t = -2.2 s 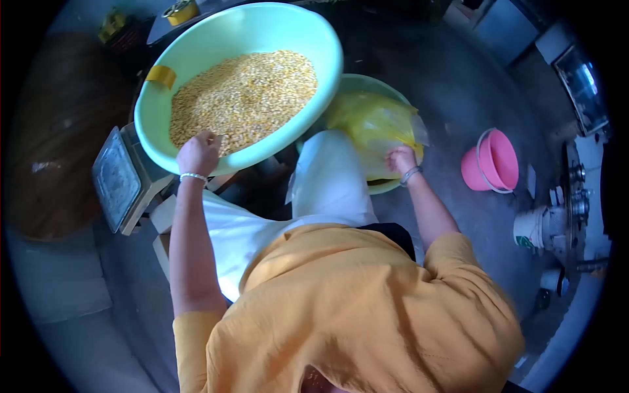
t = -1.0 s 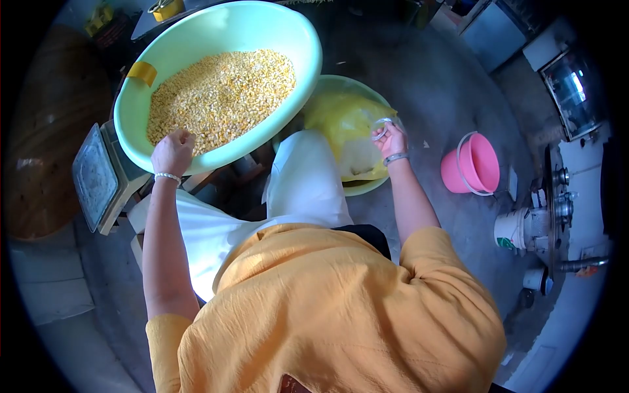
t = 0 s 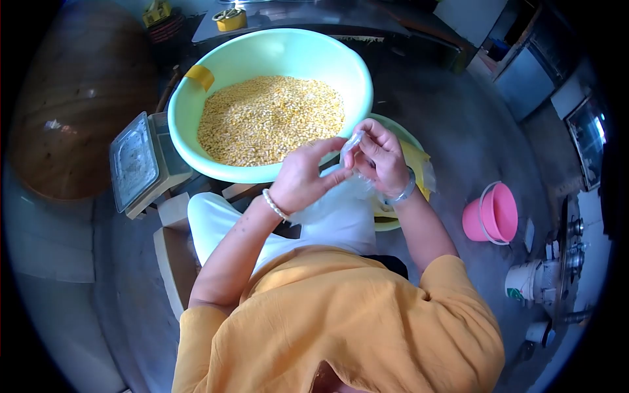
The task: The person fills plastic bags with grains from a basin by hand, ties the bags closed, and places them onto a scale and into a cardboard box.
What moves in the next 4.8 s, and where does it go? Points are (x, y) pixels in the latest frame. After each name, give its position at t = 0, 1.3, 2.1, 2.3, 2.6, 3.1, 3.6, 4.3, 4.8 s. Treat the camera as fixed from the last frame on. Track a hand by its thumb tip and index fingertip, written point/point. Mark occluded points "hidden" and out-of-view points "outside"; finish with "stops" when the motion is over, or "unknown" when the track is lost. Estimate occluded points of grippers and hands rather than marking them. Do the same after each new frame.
clear plastic bag: (339, 182) (277, 207) (291, 188) (264, 153) (261, 132) (255, 125) (252, 133) (245, 129) (246, 125)
left hand: (348, 174)/(345, 145) (256, 178)/(256, 178) (265, 180)/(258, 171) (240, 148)/(239, 153) (231, 117)/(234, 124) (241, 120)/(240, 117) (242, 153)/(235, 133) (242, 153)/(236, 153) (219, 125)/(212, 116)
right hand: (363, 135)/(354, 135) (287, 187)/(282, 174) (293, 149)/(284, 141) (284, 130)/(280, 118) (248, 132)/(248, 128) (256, 136)/(250, 117) (267, 138)/(261, 123) (254, 119)/(231, 115) (278, 77)/(272, 78)

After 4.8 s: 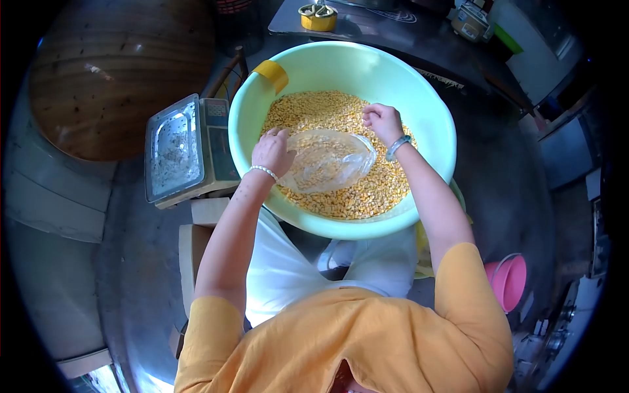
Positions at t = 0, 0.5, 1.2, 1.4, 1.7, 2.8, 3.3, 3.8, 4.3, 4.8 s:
left hand: (293, 150)/(286, 137) (292, 155)/(282, 147) (281, 154)/(282, 152) stops
right hand: (369, 113)/(362, 112) (352, 160)/(358, 154) (366, 151)/(373, 150) (368, 125)/(371, 132) (308, 143)/(315, 151) (376, 129)/(372, 128) (343, 170)/(348, 166) (354, 156)/(356, 158) (317, 127)/(322, 137) (321, 142)/(324, 143)

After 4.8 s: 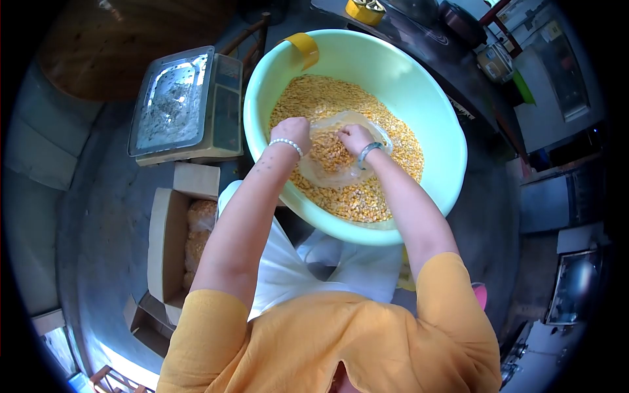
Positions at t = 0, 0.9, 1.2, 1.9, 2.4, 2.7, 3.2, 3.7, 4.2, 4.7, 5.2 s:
left hand: (307, 140)/(301, 133) (308, 134)/(299, 133) (303, 141)/(300, 135) (301, 135)/(296, 135) (300, 133)/(299, 129) (300, 132)/(298, 131) (297, 132)/(298, 130) (302, 134)/(298, 134) stops
right hand: (338, 134)/(339, 135) (392, 143)/(387, 140) (354, 159)/(356, 160) (364, 148)/(358, 150) (335, 132)/(338, 143) (302, 141)/(304, 144) (320, 180)/(310, 175) (376, 149)/(379, 141) (363, 162)/(368, 161) (369, 158)/(373, 161) (342, 126)/(343, 139)

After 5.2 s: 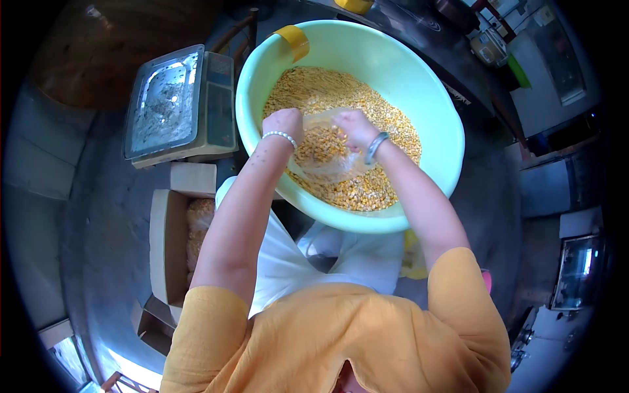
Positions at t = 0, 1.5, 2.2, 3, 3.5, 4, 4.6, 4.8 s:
right hand: (335, 115)/(337, 128) (395, 132)/(397, 125) (370, 151)/(373, 147) (310, 135)/(319, 140) (316, 138)/(316, 138) (322, 146)/(314, 144) (365, 151)/(367, 146) (365, 155)/(371, 149)

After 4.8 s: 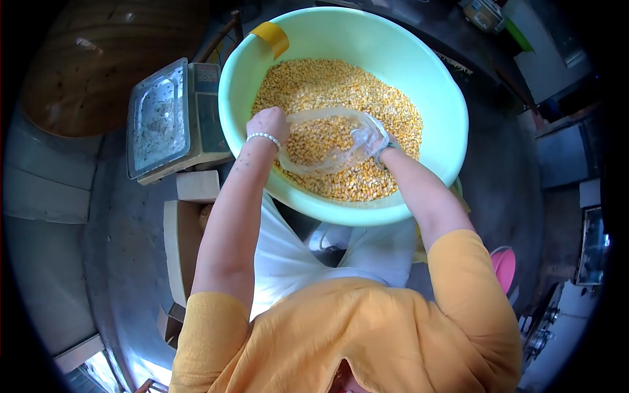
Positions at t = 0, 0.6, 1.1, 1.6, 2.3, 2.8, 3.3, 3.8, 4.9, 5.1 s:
left hand: (287, 124)/(279, 123) (288, 124)/(280, 123) (289, 122)/(281, 122) (288, 123)/(281, 122) (286, 122)/(280, 122) (289, 130)/(281, 125) (274, 135)/(271, 130) stops
right hand: (364, 141)/(371, 133) (376, 112)/(382, 115) (317, 119)/(322, 123) (329, 121)/(321, 120) (381, 111)/(381, 110) (364, 140)/(370, 139) (371, 118)/(380, 122) (296, 135)/(302, 138) (317, 136)/(303, 133) (338, 111)/(319, 94)

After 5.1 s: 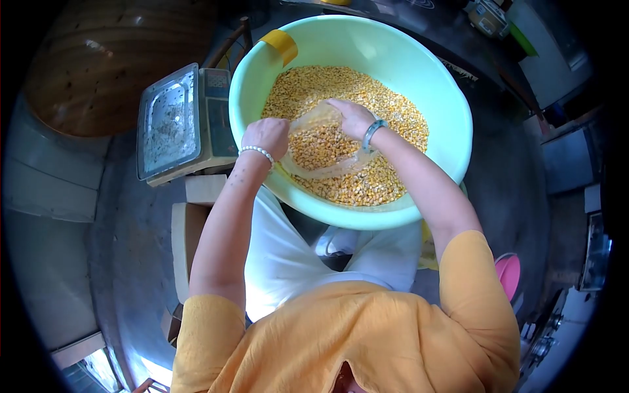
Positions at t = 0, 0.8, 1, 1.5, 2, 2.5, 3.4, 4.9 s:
right hand: (346, 118)/(327, 101) (369, 140)/(373, 136) (371, 140)/(375, 140) (378, 132)/(385, 135) (333, 131)/(338, 140) (343, 121)/(350, 121) (393, 97)/(387, 91) (373, 139)/(382, 134)

